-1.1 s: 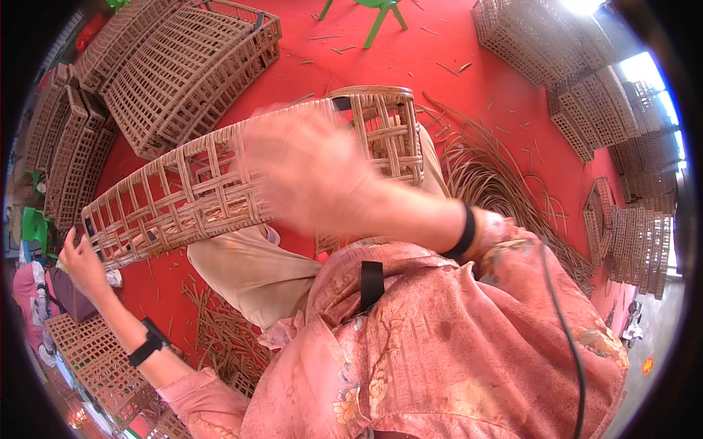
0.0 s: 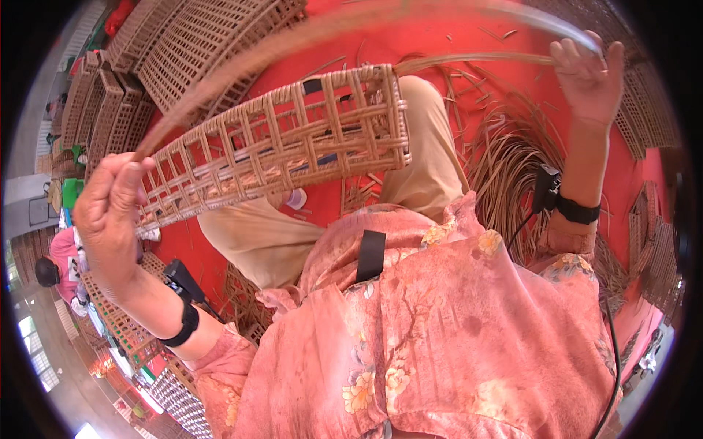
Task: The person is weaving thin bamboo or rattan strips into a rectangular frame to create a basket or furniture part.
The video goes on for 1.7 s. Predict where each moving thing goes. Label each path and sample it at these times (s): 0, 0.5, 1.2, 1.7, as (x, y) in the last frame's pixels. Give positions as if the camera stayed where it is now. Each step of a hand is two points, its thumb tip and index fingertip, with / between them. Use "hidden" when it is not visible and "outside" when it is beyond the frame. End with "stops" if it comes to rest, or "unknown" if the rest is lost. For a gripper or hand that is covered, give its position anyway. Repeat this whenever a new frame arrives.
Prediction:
long thin rattan weaving strip: (516, 13) (580, 64) (496, 41) (476, 45)
left hand: (131, 161)/(145, 160) (460, 147)/(446, 143) (355, 123)/(349, 128) (345, 107)/(340, 96)
right hand: (617, 50)/(602, 64) (486, 169)/(483, 85) (450, 115)/(458, 111) (416, 101)/(423, 101)

